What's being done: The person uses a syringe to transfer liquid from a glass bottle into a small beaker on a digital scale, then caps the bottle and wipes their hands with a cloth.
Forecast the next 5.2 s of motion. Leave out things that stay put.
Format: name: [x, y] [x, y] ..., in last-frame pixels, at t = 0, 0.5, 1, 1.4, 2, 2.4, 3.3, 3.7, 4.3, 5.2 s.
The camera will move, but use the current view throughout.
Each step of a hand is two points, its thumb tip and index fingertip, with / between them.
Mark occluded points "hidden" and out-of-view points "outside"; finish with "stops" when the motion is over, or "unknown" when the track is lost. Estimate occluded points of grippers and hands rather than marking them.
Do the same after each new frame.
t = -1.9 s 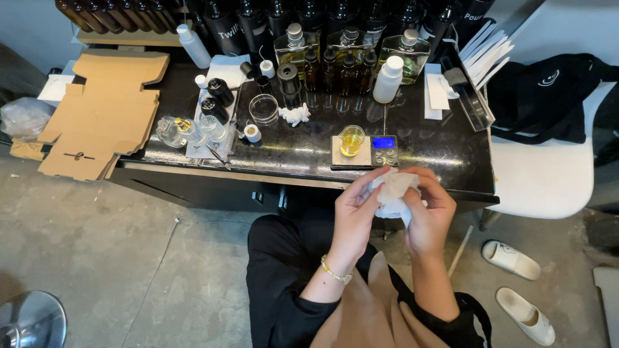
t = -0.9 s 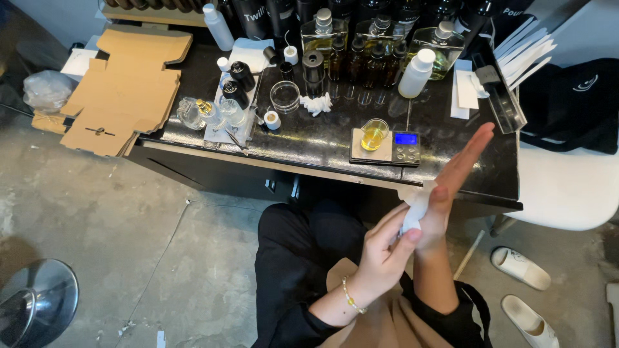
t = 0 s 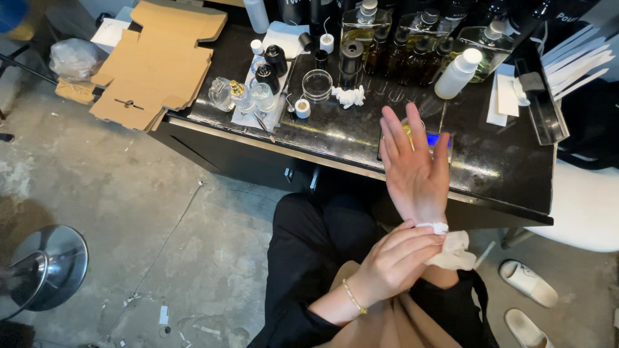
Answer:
white wiping tissue: [449, 248] [366, 209] [208, 158] [191, 133] [220, 128] [359, 113] [402, 98] [381, 104] [401, 95] [401, 95]
black tweezers: [262, 125] [262, 125] [262, 125] [261, 125] [295, 120] [436, 129] [446, 121] [442, 120] [426, 128] [425, 134]
left hand: [428, 252]/[441, 246] [397, 222]/[397, 212] [240, 170]/[252, 181] [231, 151]/[241, 153] [252, 150]/[242, 137] [384, 145]/[378, 146] [384, 137]/[372, 117] [357, 130]/[356, 119] [416, 145]/[408, 113] [413, 140]/[414, 131]
right hand: [445, 137]/[408, 106] [395, 139]/[378, 114] [270, 150]/[274, 141] [275, 140]/[273, 135] [315, 136]/[312, 127] [464, 143]/[457, 137] [468, 130]/[467, 124] [462, 129]/[462, 121] [441, 141]/[433, 133] [440, 147]/[429, 141]

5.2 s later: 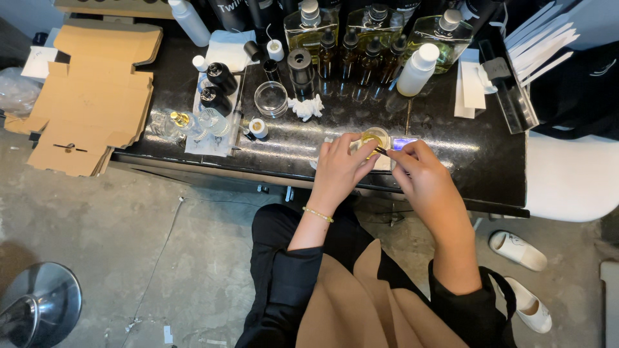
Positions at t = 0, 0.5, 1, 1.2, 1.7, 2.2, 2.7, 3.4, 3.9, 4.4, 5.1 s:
white wiping tissue: [320, 157] [320, 157] [320, 157] [323, 170] [324, 169] [365, 198] [319, 155] [337, 115] stops
black tweezers: [383, 152] [392, 156] [416, 130] [387, 115] stops
left hand: [375, 154]/[374, 145] [375, 154]/[373, 143] [353, 170]/[346, 135] [324, 171]/[316, 137] [331, 161]/[324, 152] [365, 188]/[361, 172] [319, 155]/[315, 146] [375, 156]/[358, 131] [380, 162]/[356, 129] [379, 160]/[358, 130] [372, 162]/[349, 125]
right hand: [401, 162]/[390, 156] [416, 172]/[404, 162] [431, 143]/[430, 137] [404, 125]/[400, 120] [366, 165]/[370, 146] [370, 173]/[378, 171] [428, 171]/[420, 155] [422, 170]/[413, 161] [419, 169]/[413, 159] [419, 168]/[413, 158] [357, 154]/[381, 125]

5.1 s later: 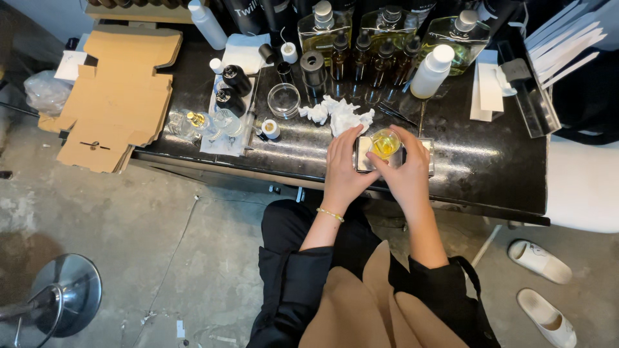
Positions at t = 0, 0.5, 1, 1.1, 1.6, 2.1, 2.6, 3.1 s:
small glass beaker of yellow liquid: [385, 145] [377, 119] outside outside hidden hidden hidden hidden
left hand: [383, 165]/[360, 128] [365, 158]/[363, 140] [447, 238]/[430, 269] [472, 277]/[433, 305] [506, 321]/[460, 312] outside unknown
right hand: [368, 156]/[392, 128] [354, 125]/[383, 97] outside unknown

